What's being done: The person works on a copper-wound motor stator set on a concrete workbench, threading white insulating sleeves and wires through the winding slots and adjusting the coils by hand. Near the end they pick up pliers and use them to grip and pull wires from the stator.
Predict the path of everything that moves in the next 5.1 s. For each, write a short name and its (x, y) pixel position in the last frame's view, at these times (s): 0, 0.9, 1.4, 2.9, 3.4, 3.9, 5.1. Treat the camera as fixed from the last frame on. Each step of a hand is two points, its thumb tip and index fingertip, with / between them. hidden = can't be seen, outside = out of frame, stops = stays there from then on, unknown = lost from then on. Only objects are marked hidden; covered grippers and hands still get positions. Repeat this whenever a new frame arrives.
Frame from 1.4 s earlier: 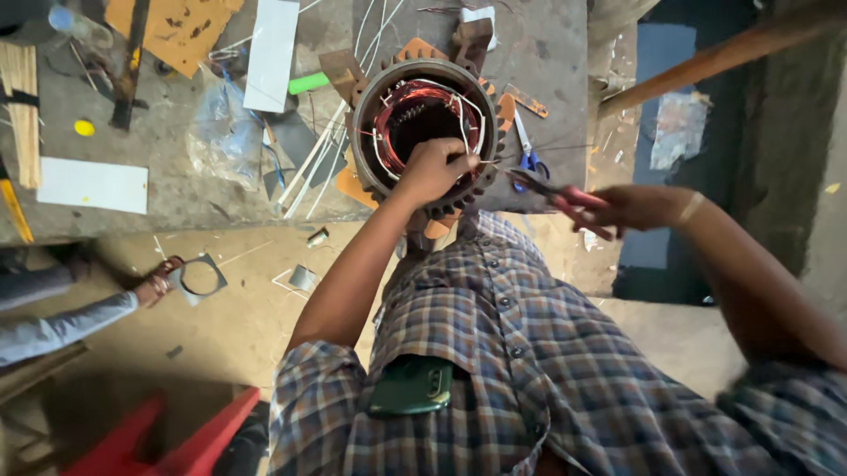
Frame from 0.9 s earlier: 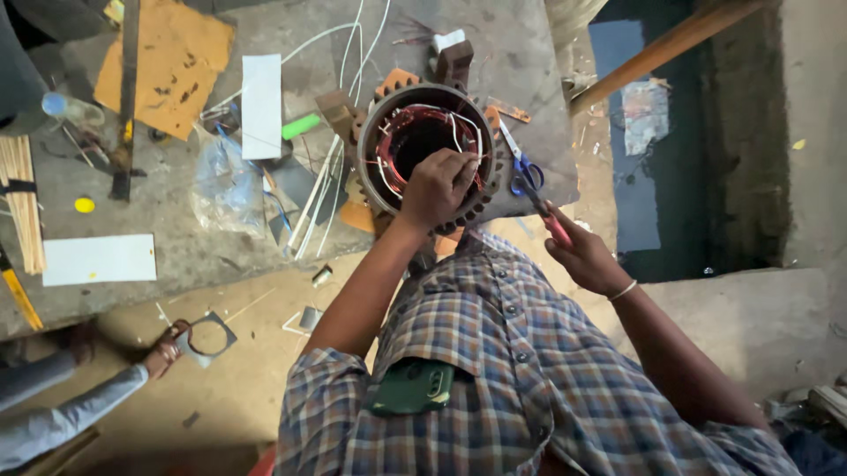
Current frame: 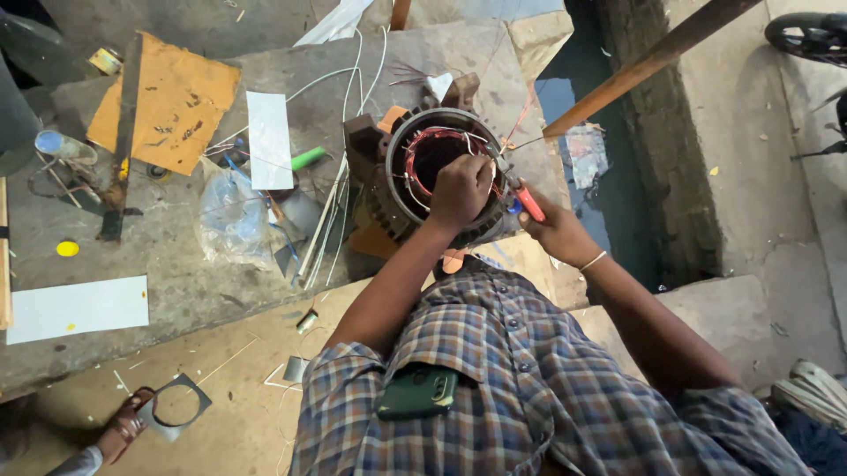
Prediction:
red-handled pliers: (521, 194) (517, 189) (518, 198) (541, 159) (590, 220) (603, 245) (551, 176)
bunch of thin copper wire ends: (521, 145) (530, 141) (540, 141) (423, 147) (412, 66) (410, 73) (410, 73)
left hand: (492, 164)/(487, 167) (486, 160)/(479, 144) (511, 160)/(511, 156) (449, 163)/(448, 161) (401, 77)/(394, 76) (418, 15)/(411, 13) (472, 177)/(469, 175)
right hand: (520, 219)/(521, 184) (508, 215)/(520, 189) (508, 215)/(522, 202) (527, 143)/(526, 141) (570, 228)/(580, 233) (591, 261)/(592, 246) (565, 189)/(563, 155)

